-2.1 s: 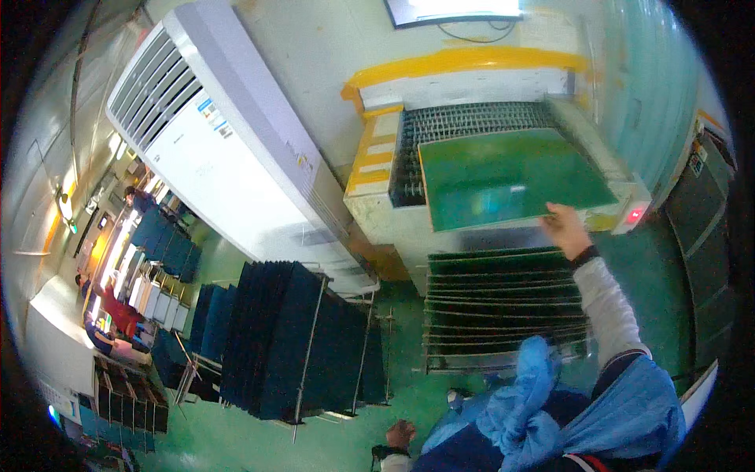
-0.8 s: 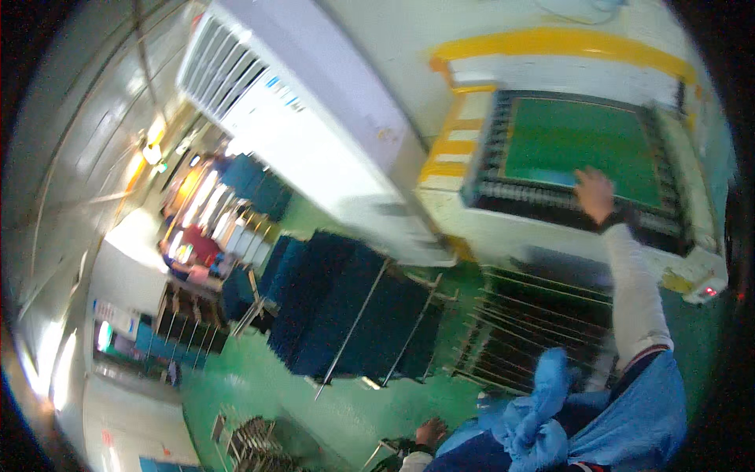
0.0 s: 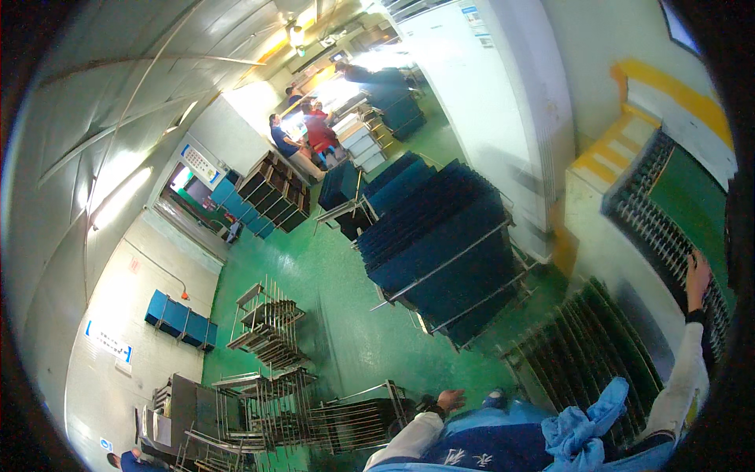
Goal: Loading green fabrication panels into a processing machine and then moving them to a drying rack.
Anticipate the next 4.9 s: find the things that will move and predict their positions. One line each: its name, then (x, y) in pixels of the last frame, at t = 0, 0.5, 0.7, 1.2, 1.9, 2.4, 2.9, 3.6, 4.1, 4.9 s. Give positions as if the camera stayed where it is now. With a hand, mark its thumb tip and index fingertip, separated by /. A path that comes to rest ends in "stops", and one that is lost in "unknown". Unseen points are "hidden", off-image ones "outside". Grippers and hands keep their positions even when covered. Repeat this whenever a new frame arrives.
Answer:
green circuit panel: hidden hidden (612, 311) (612, 311) (612, 311) (612, 311) (612, 311) (711, 276) (705, 301) (702, 287)
left hand: (462, 391)/(464, 393) (475, 378)/(474, 384) (471, 382)/(472, 384) (456, 388)/(457, 394) (459, 392)/(459, 397) (455, 399)/(457, 405) (456, 399)/(457, 403) (476, 387)/(477, 385) (478, 375)/(479, 379) (600, 440)/(610, 415)
right hand: (693, 257)/(697, 251) (653, 329)/(654, 332) (641, 340)/(646, 344) (636, 328)/(643, 339) (639, 333)/(645, 333) (641, 335)/(643, 333) (642, 333)/(648, 324) unknown

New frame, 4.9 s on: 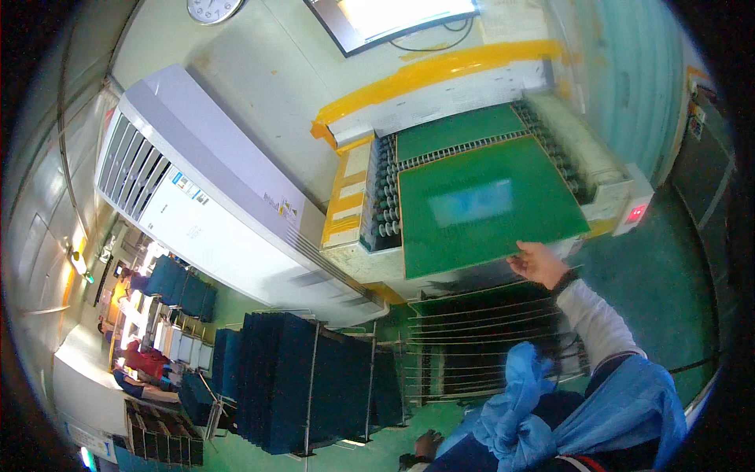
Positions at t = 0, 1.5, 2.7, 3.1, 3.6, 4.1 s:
green circuit panel: (486, 205) (478, 191) (365, 266) stops
left hand: (545, 359)/(528, 343) (445, 445)/(437, 440) (445, 443)/(450, 444) (440, 438)/(444, 437) stops
right hand: (521, 243)/(519, 248) (510, 224)/(506, 233) (491, 290)/(493, 283) (496, 285)/(497, 280) stops

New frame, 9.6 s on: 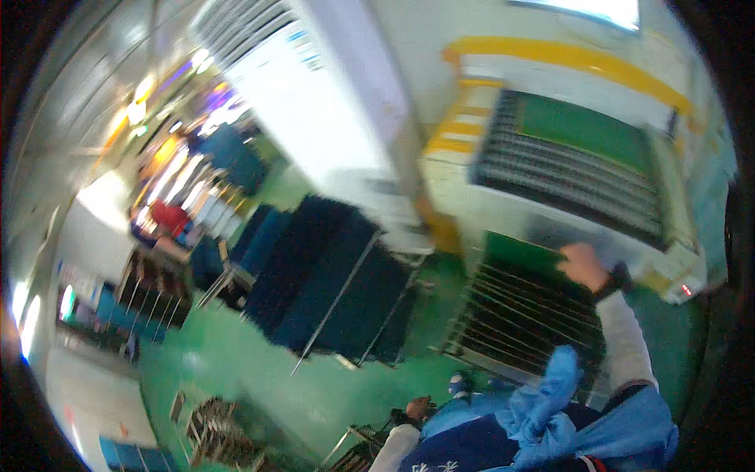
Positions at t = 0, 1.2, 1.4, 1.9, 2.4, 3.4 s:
green circuit panel: (537, 260) (592, 214) (588, 209) (588, 195) (591, 188) (586, 181)
left hand: (432, 402)/(432, 399) (437, 383)/(437, 380) (435, 378)/(437, 380) (435, 376)/(437, 380) (438, 376)/(438, 379) (438, 387)/(438, 386)
right hand: (561, 266)/(568, 258) (618, 266)/(617, 266) (609, 261)/(607, 261) (604, 247)/(602, 252) (603, 240)/(600, 244) (601, 231)/(596, 235)

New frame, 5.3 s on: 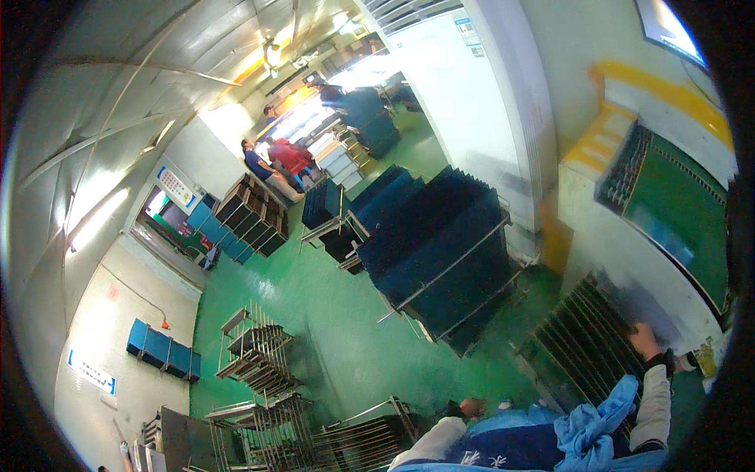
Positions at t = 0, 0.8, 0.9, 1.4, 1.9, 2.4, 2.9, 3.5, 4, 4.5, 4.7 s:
left hand: (486, 401)/(486, 404) (479, 410)/(479, 409) (479, 410)/(479, 410) (471, 408)/(472, 406) (473, 411)/(473, 404) (471, 408)/(472, 402) (469, 412)/(472, 401) (468, 408)/(470, 401) stops
right hand: (632, 337)/(635, 330) (636, 334)/(641, 324) stops

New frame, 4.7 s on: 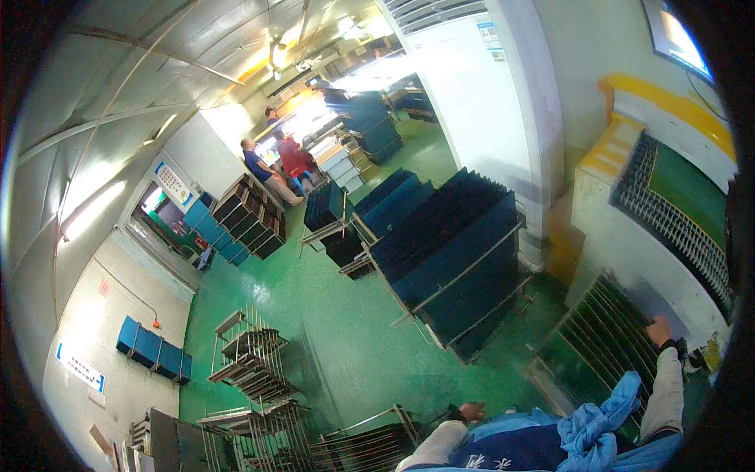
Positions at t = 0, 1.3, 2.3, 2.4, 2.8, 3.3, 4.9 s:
left hand: (487, 409)/(486, 407) (483, 419)/(487, 411) (487, 409)/(487, 408) (488, 411)/(489, 408) (482, 412)/(485, 407) (484, 414)/(486, 409) (511, 399)/(508, 395)

